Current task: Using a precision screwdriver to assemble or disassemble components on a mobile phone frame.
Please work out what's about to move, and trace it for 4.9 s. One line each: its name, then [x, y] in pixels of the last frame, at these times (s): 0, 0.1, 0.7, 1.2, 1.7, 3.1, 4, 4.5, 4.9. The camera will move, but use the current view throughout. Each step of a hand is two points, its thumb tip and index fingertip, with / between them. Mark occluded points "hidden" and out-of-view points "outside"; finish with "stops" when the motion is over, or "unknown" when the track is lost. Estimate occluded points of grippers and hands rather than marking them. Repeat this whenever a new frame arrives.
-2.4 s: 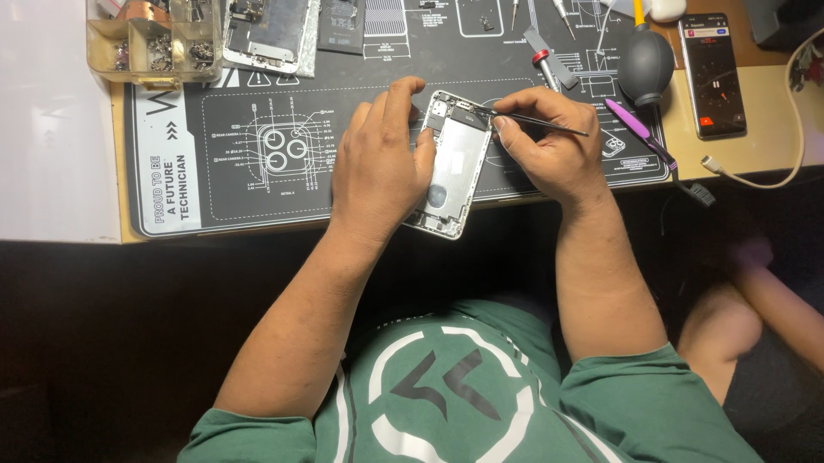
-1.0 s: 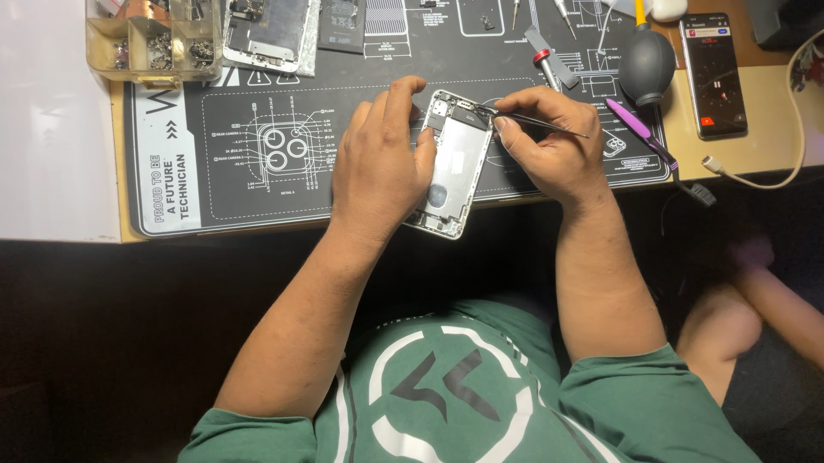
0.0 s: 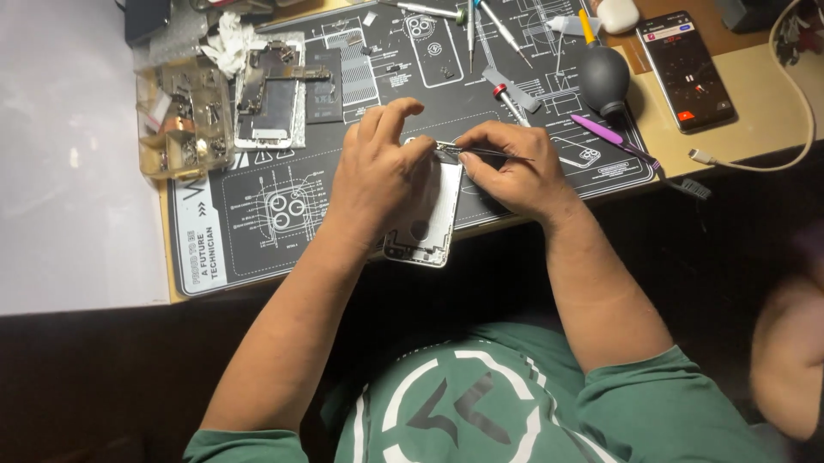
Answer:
left hand: [421, 148]/[424, 158] [425, 156]/[430, 162] [416, 164]/[437, 159] [413, 162]/[436, 157] [414, 161]/[435, 159] [425, 160]/[438, 159] [421, 168]/[431, 158] stops

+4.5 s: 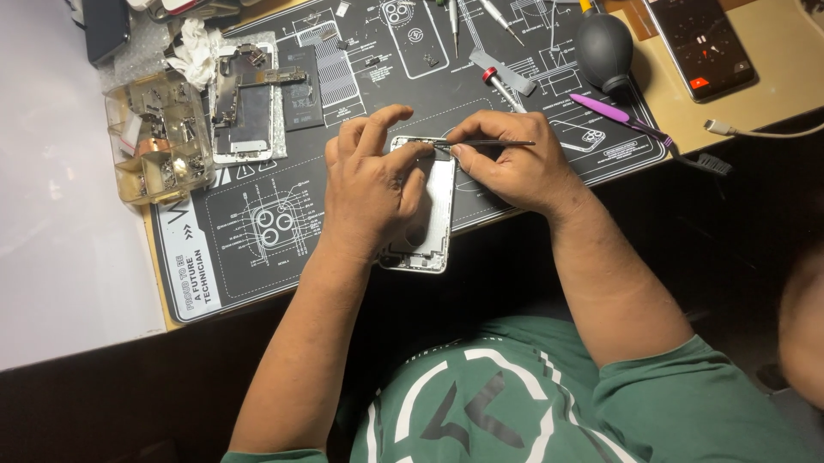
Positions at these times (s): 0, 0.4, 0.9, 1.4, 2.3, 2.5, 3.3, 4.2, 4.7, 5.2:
black metal tweezers: [487, 141] [496, 138] [513, 120] [499, 123] [501, 117] [499, 116] [495, 127] stops
left hand: [411, 172]/[427, 155] [410, 171]/[426, 156] [366, 140]/[376, 121] [371, 134]/[368, 146] [451, 298]/[450, 261] [444, 339]/[451, 285] [369, 155]/[366, 151] [380, 173]/[383, 167] stops
right hand: [458, 146]/[452, 143] [462, 139]/[455, 135] [481, 120]/[487, 110] [470, 125]/[471, 117] [473, 124]/[474, 116] [470, 122]/[470, 116] [462, 129]/[457, 121] [452, 138]/[451, 134] stops

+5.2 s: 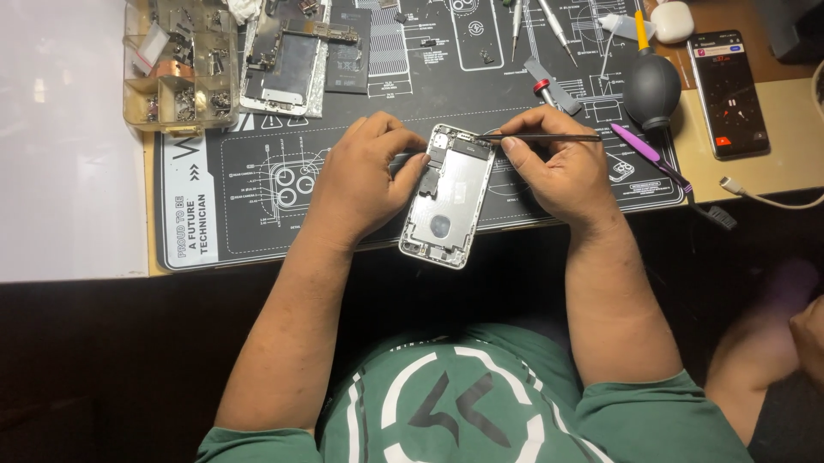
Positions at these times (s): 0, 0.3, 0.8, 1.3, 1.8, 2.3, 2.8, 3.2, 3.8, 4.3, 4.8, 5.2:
black metal tweezers: [543, 138] [543, 141] [540, 142] [559, 135] [506, 142] [492, 137] stops
silver precision screwdriver with red cap: [548, 98] [548, 98] [548, 98] [548, 98] [548, 98] [548, 98] [550, 109] [584, 45] [470, 104] [496, 101] [489, 119] [478, 125]
left hand: [421, 156]/[421, 151] [420, 156]/[422, 151] [419, 156]/[422, 151] [418, 152]/[420, 150] [367, 116]/[383, 122] [338, 110]/[353, 103] [366, 120]/[373, 117] [372, 122]/[378, 118] [373, 124]/[377, 118] [380, 124]/[380, 120] [424, 155]/[416, 141] [419, 154]/[419, 149]
right hand: [503, 134]/[502, 130] [501, 137]/[501, 133] [502, 135]/[501, 132] [530, 119]/[533, 116] [534, 147]/[529, 124] [568, 117]/[577, 126] [570, 121]/[577, 125] [572, 62]/[591, 53] [464, 113]/[469, 103] [485, 107]/[493, 98] [479, 123]/[486, 111] [472, 128]/[479, 113]

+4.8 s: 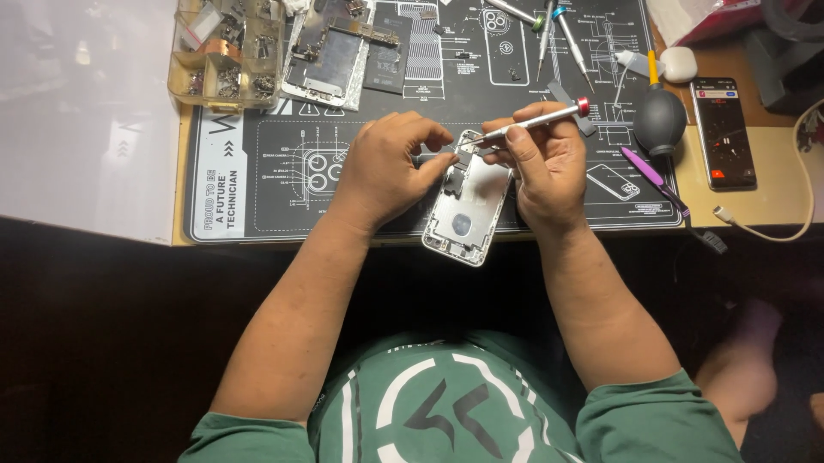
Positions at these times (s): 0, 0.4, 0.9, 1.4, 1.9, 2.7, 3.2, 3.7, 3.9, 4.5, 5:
silver precision screwdriver with red cap: [533, 122] [522, 126] [525, 125] [586, 123] [569, 133] [562, 133] [529, 104] [521, 104] stops
left hand: [455, 155]/[450, 141] [450, 154]/[452, 149] [450, 153]/[451, 150] [458, 155]/[453, 151] [453, 157]/[445, 145] [455, 155]/[445, 144] [452, 162]/[444, 156] stops
right hand: [512, 130]/[518, 120] [505, 133]/[511, 121] [503, 133]/[509, 122] [557, 128]/[563, 119] [541, 138]/[545, 132] [536, 139]/[539, 132] [501, 123]/[514, 124] [495, 126]/[533, 61] [525, 103]/[540, 52] [524, 97]/[533, 60] [521, 99]/[533, 62]

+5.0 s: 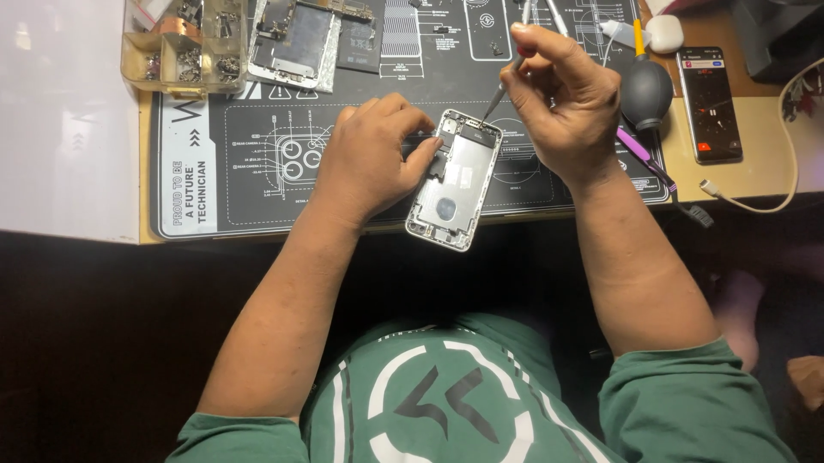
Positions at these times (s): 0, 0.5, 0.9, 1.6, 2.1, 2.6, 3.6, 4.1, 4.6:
silver precision screwdriver with red cap: [503, 85] [508, 86] [579, 99] [598, 115] [533, 110] [512, 115] [512, 127] [524, 121] [517, 114]
left hand: [436, 143]/[426, 138] [436, 142]/[426, 139] [437, 142]/[427, 141] [367, 97]/[382, 82] [414, 122]/[423, 117] [419, 125]/[422, 122] [436, 136]/[428, 129] [433, 134]/[430, 130] [430, 130]/[427, 130]
right hand: [505, 73]/[516, 32] [505, 83]/[529, 31] [581, 99]/[655, 46] [562, 109]/[554, 107] [499, 111]/[496, 105] [485, 115]/[483, 113] [481, 129]/[477, 121] [490, 120]/[487, 116] [489, 114]/[489, 113]

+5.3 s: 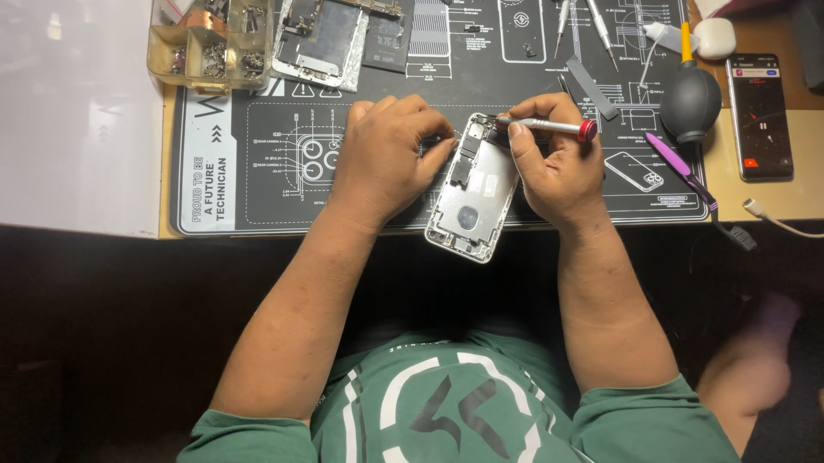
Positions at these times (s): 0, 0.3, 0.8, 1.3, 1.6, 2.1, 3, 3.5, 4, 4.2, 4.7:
silver precision screwdriver with red cap: [546, 125] [545, 125] [544, 124] [543, 124] [543, 122] [538, 113] [502, 72] [493, 63] [498, 76] [497, 78] [489, 80]
left hand: [453, 139]/[450, 135] [452, 142]/[450, 137] [451, 140]/[450, 135] [450, 141]/[449, 136] [450, 140]/[449, 135] [452, 142]/[446, 144] [456, 143]/[446, 149] stops
right hand: [518, 123]/[518, 117] [510, 123]/[511, 117] [511, 124]/[511, 118] [510, 124]/[509, 119] [512, 122]/[512, 118] [506, 119]/[509, 116] [482, 95]/[494, 93] [472, 95]/[529, 3] [495, 85]/[520, 29] [496, 87]/[517, 34] [494, 76]/[502, 32]

